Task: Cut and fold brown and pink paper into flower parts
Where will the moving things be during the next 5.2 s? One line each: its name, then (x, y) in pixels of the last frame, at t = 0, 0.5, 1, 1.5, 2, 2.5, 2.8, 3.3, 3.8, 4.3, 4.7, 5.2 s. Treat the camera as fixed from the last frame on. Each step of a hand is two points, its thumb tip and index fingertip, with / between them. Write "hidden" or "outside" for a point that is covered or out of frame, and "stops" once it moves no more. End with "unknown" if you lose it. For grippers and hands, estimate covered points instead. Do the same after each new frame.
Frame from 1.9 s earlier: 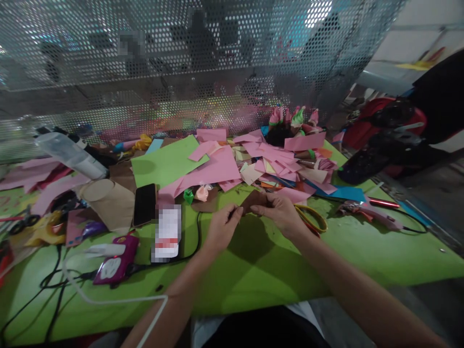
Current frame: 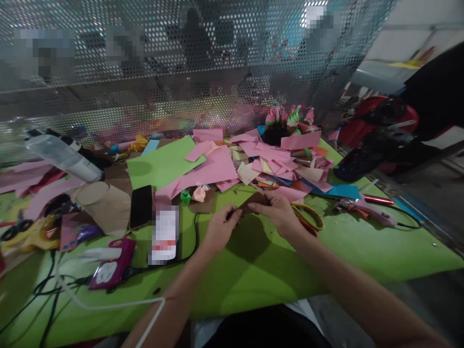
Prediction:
folded brown paper piece: (251, 203) (253, 200) (252, 201) (249, 206) (259, 235) (258, 243) (264, 247) (267, 245) (261, 242) (261, 243) (262, 246) (264, 246)
pink hot glue gun: (362, 207) (362, 207) (362, 207) (362, 207) (362, 207) (362, 207) (362, 207) (362, 207) (362, 207) (368, 206) (410, 207) (334, 237)
left hand: (241, 210)/(237, 222) (236, 207)/(237, 215) (237, 211)/(238, 216) (238, 211)/(237, 219) (245, 243)/(247, 236) (244, 249)/(246, 245) (240, 257)/(251, 245) (247, 277)/(259, 261) (251, 283)/(256, 258) (242, 278)/(254, 256) (246, 282)/(256, 258) (255, 289)/(257, 261)
right hand: (247, 207)/(249, 204) (253, 200)/(256, 198) (253, 201)/(255, 201) (252, 201)/(252, 205) (263, 227)/(258, 224) (268, 245)/(265, 243) (275, 250)/(271, 254) (278, 251)/(270, 254) (280, 258)/(275, 248) (372, 214)/(364, 198) (405, 224)/(404, 220) (322, 248)/(316, 247)

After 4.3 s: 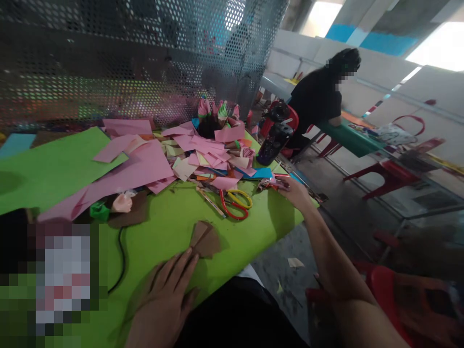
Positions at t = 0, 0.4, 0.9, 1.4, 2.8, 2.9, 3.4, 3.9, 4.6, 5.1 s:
pink hot glue gun: (277, 185) (295, 181) (257, 215) (235, 231) (240, 224) (239, 224) (232, 235) (230, 237) (223, 247) (231, 235)
left hand: (188, 283)/(198, 255) (193, 284)/(200, 257) (201, 288)/(202, 259) stops
right hand: (279, 190)/(275, 179) (294, 193)/(294, 190) (249, 227)/(247, 227) (230, 244)/(223, 239) (234, 237)/(229, 232) (234, 236)/(228, 229) (228, 248)/(222, 243) (226, 251)/(225, 250) (219, 260)/(231, 262) (226, 249)/(221, 243)

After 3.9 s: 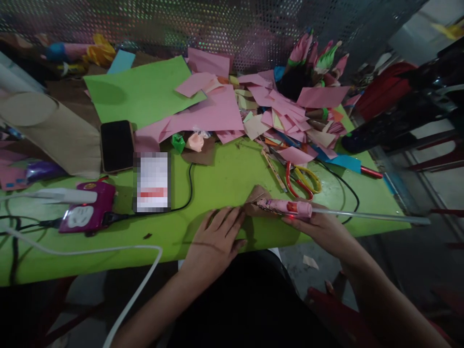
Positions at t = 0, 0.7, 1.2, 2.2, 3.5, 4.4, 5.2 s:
pink hot glue gun: (289, 208) (281, 214) (291, 206) (288, 210) (316, 199) (365, 185) (360, 191)
left hand: (242, 237)/(244, 214) (244, 237)/(243, 215) (241, 236)/(244, 215) (240, 236)/(244, 216) (237, 234)/(243, 217) (236, 232)/(244, 214) (225, 217)/(239, 202)
right hand: (282, 218)/(276, 217) (275, 223)/(283, 230) (283, 217)/(274, 210) (280, 219)/(281, 223) (301, 208)/(294, 205) (359, 193)/(368, 203) (277, 208)/(268, 211)

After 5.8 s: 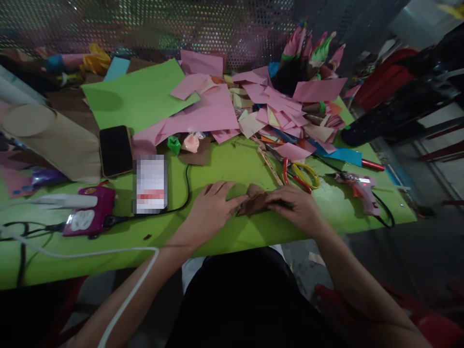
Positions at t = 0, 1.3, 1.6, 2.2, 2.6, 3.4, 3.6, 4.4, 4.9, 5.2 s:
left hand: (231, 205)/(246, 197) (242, 212)/(246, 198) (241, 212)/(246, 198) (241, 212)/(246, 199) (240, 211)/(252, 199) (237, 223)/(244, 216) (240, 229)/(243, 216) (234, 234)/(238, 222) (239, 234)/(244, 218) (238, 232)/(245, 217)
right hand: (268, 204)/(264, 205) (258, 195)/(262, 198) (258, 194)/(263, 197) (260, 193)/(264, 199) (260, 192)/(264, 197) (263, 198)/(256, 196) (264, 200)/(251, 201) (260, 214)/(245, 212) (265, 208)/(251, 199) (269, 209)/(251, 201)

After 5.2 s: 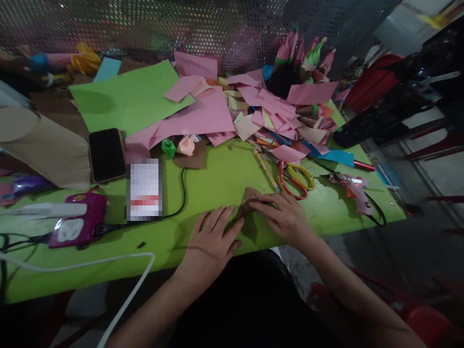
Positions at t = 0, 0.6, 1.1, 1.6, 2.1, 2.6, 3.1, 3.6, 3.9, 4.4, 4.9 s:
folded brown paper piece: (249, 203) (251, 202) (247, 197) (245, 177) (245, 167) (240, 172) (241, 171) (244, 162) stops
left hand: (236, 237)/(243, 221) (237, 235)/(244, 218) (240, 219)/(238, 195) (244, 164)/(254, 182) (251, 147)/(254, 165) (243, 156)/(249, 174) (246, 160)/(249, 173) (242, 158)/(246, 166) (240, 158)/(244, 165) (249, 168)/(248, 158) (247, 172)/(250, 158)
right hand: (266, 211)/(248, 204) (262, 207)/(255, 194) (257, 202)/(258, 204) (259, 173)/(261, 175) (255, 158)/(253, 161) (250, 168)/(249, 169) (252, 170)/(252, 168) (253, 168)/(250, 145) (250, 170)/(247, 163) (250, 162)/(247, 169) (249, 162)/(251, 172)

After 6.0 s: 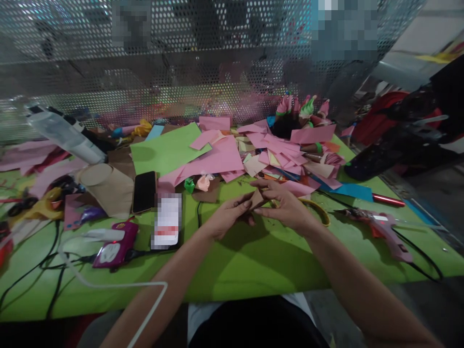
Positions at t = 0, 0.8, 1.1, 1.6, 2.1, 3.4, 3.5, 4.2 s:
right hand: (253, 210)/(251, 208) (259, 199)/(256, 197) (259, 198)/(256, 197) (258, 200)/(254, 199) (257, 200)/(254, 199) (255, 201)/(252, 199) stops

